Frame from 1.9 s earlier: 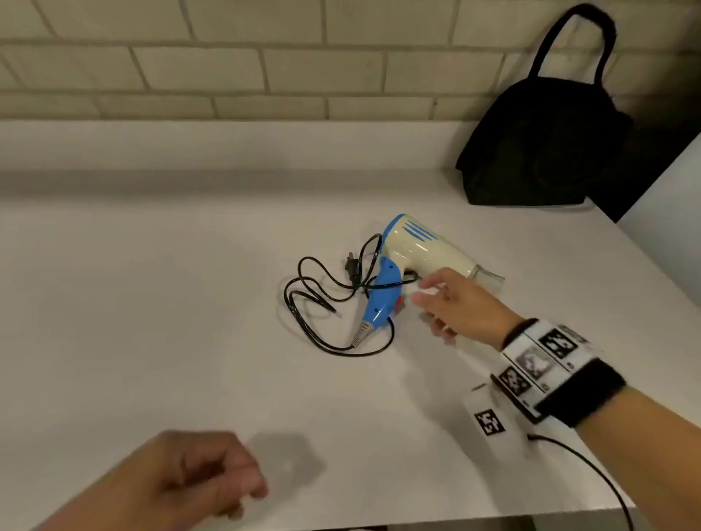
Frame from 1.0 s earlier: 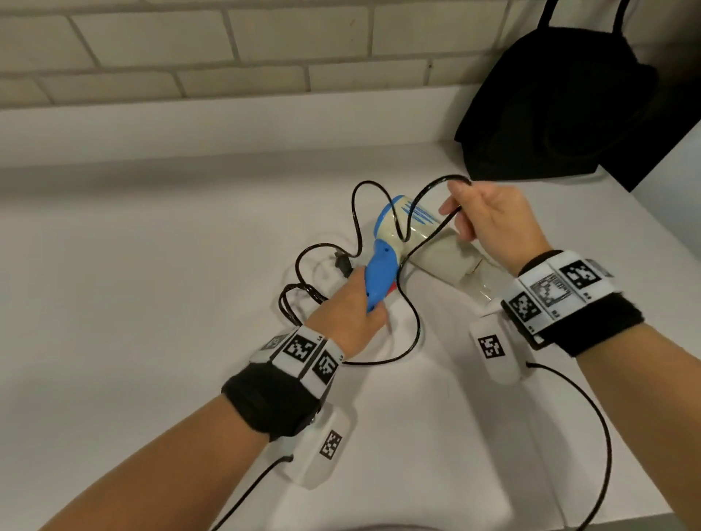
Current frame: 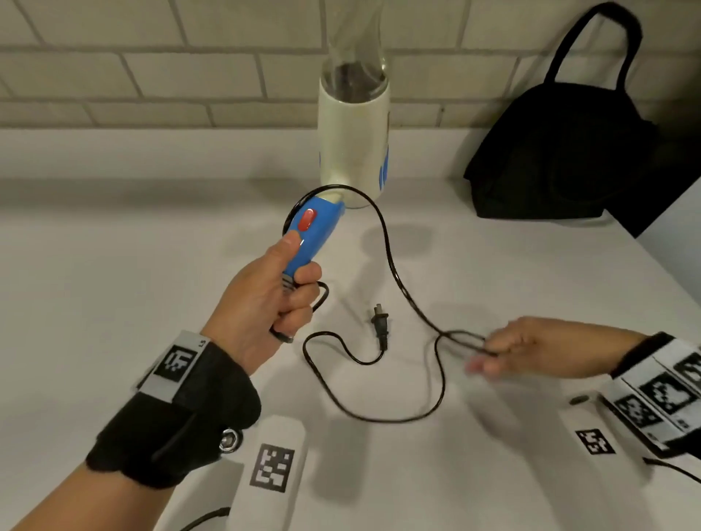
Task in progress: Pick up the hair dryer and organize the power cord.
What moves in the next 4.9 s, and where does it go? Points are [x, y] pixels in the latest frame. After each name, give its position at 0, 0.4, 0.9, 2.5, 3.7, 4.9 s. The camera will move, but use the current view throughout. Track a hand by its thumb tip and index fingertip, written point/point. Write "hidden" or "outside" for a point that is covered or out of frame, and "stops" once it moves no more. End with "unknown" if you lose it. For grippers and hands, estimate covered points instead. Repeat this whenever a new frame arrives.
cream and blue hair dryer: [350, 159] [424, 174] [445, 178] [232, 202] [270, 241] [315, 218]
black power cord with plug: [405, 339] [392, 340] [392, 340] [425, 203] [468, 300] [490, 300]
left hand: [297, 225]/[318, 223] [351, 264]/[366, 272] [332, 243]/[324, 282] [242, 242]/[234, 246] [285, 254]/[280, 257] [324, 249]/[308, 241]
right hand: [472, 380]/[470, 381] [422, 240]/[441, 167] [418, 208]/[437, 166] [611, 140]/[598, 149] [389, 302]/[378, 320] [410, 255]/[402, 280]

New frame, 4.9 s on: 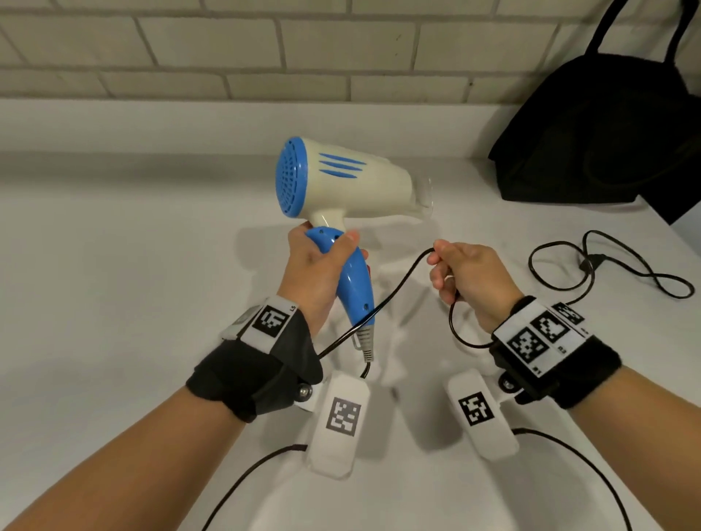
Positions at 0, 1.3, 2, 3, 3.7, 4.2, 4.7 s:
cream and blue hair dryer: [342, 195] [279, 188] [261, 223] [346, 190] [250, 154] [247, 161] [234, 169]
black power cord with plug: [526, 285] [481, 327] [453, 347] [451, 257] [494, 325] [482, 314] [491, 322]
left hand: [349, 228]/[331, 220] [284, 193]/[302, 195] [265, 224]/[273, 230] [355, 215]/[351, 223] [269, 162]/[271, 164] [261, 156]/[266, 162] [240, 158]/[255, 170]
right hand: [437, 236]/[429, 262] [321, 355]/[323, 352] [365, 351]/[365, 353] [364, 212]/[388, 212] [371, 307]/[348, 322] [315, 297]/[303, 301] [361, 335]/[368, 330]

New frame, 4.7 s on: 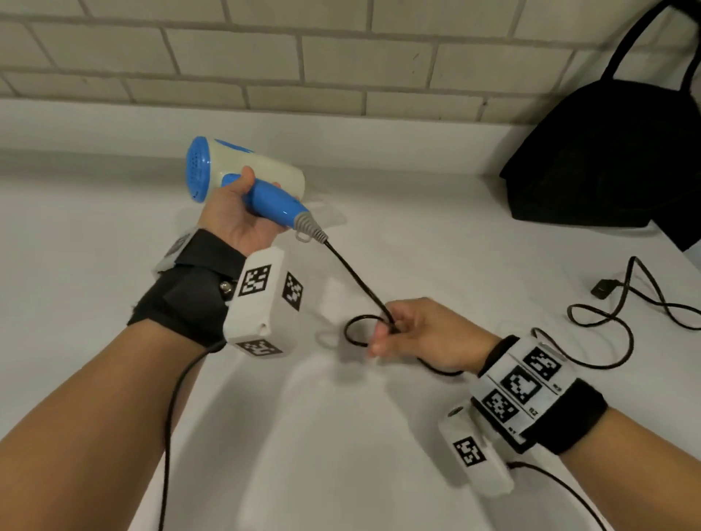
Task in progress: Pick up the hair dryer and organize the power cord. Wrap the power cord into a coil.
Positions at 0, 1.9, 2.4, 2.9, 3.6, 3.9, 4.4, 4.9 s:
cream and blue hair dryer: [250, 178] [325, 268] stops
black power cord with plug: [504, 345] [493, 237] [482, 308] [515, 353] [474, 357] [449, 368] [409, 306] [413, 302]
left hand: [256, 167]/[270, 181] [407, 348]/[435, 350] [426, 283]/[439, 221] [397, 378]/[434, 313] [397, 334]/[383, 394] [369, 302]/[386, 339] [314, 247]/[333, 271] [407, 285]/[424, 321]
right hand: [368, 350]/[376, 344] [515, 149]/[495, 160] [381, 293]/[378, 297] [393, 360]/[384, 361] [384, 350]/[386, 343] [371, 283]/[388, 314] [407, 315]/[406, 304] [385, 364]/[411, 379]

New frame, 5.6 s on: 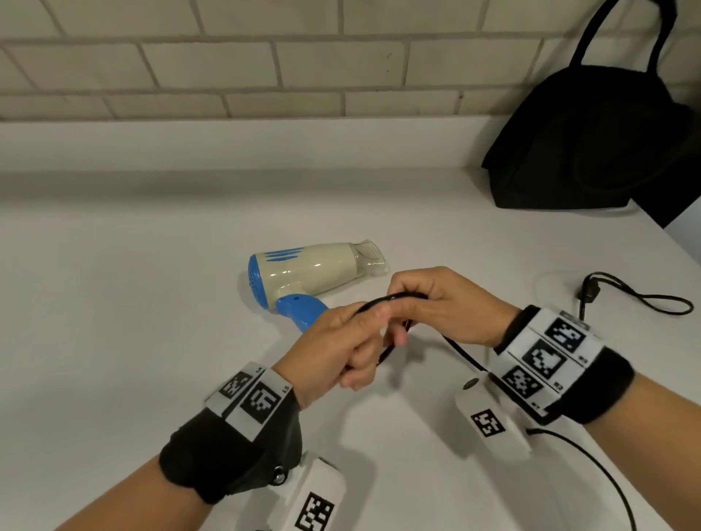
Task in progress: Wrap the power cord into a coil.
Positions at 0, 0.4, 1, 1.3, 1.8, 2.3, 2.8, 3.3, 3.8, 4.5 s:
black power cord with plug: [422, 323] [400, 323] [370, 278] [367, 272] [374, 257] [383, 290] [383, 305] [306, 244] [378, 259] [375, 289]
left hand: [399, 304]/[389, 348] [353, 267]/[342, 316] [325, 244]/[310, 289] [304, 215]/[301, 265] [388, 239]/[410, 274] [412, 309]/[383, 312] [348, 233]/[337, 288] [248, 193]/[250, 244] [384, 236]/[381, 283] [404, 285]/[404, 272]
right hand: [376, 304]/[386, 318] [363, 270]/[370, 294] [485, 214]/[442, 212] [395, 344]/[384, 317] [368, 337]/[372, 347] [386, 297]/[360, 263] [370, 246]/[379, 278] [400, 308]/[400, 300] [367, 314]/[366, 318] [391, 292]/[374, 250]

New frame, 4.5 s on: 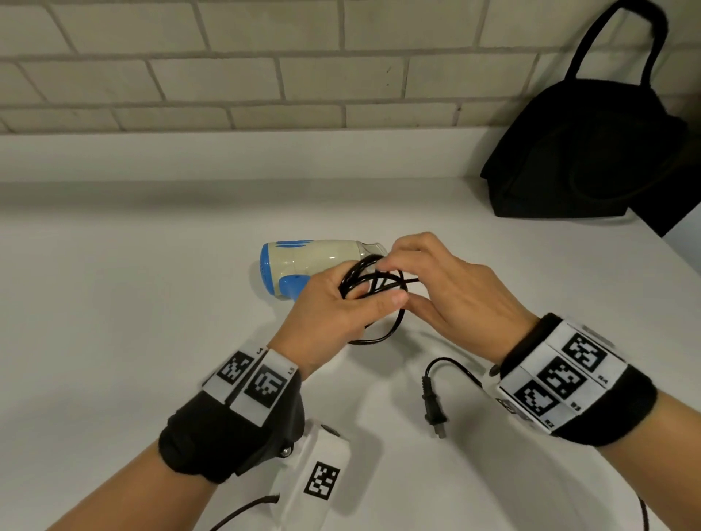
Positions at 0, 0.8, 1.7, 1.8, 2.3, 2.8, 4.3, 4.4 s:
black power cord with plug: [375, 298] [341, 271] [365, 276] [367, 288] [341, 291] [357, 309] [376, 317] [375, 314]
left hand: [403, 294]/[403, 282] [301, 225]/[283, 266] [402, 286]/[377, 295] [400, 278]/[379, 309] [348, 308]/[331, 295] [345, 310]/[304, 301] [357, 281]/[356, 322] [359, 277]/[370, 313]
right hand: [390, 301]/[373, 259] [398, 289]/[396, 291] [386, 337]/[374, 337] [395, 321]/[399, 311] [418, 279]/[411, 273] [387, 240]/[393, 275] [368, 298]/[358, 297] [376, 309]/[365, 299]

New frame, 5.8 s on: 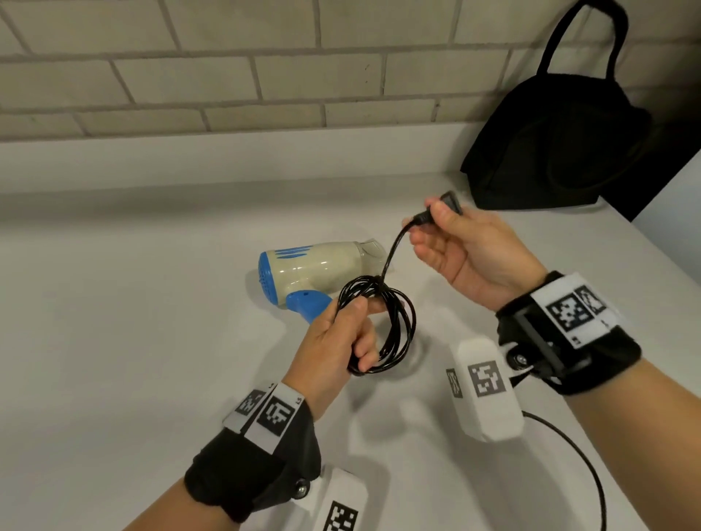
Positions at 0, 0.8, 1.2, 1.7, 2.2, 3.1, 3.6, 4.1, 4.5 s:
black power cord with plug: [380, 317] [376, 300] [381, 306] [386, 330] [371, 327] [379, 337] [394, 349] [405, 354] [400, 355]
left hand: [362, 293]/[386, 313] [354, 267]/[365, 260] [356, 278]/[379, 299] [410, 315]/[409, 275] [374, 293]/[359, 259] [372, 297]/[390, 271] [394, 314]/[398, 294] [417, 307]/[408, 270] [409, 314]/[400, 297]
right hand: [431, 202]/[426, 205] [387, 291]/[367, 300] [387, 307]/[365, 316] [389, 340]/[365, 341] [374, 308]/[383, 349] [377, 316]/[368, 302] [409, 281]/[405, 269] [389, 286]/[387, 280] [389, 296]/[389, 290]

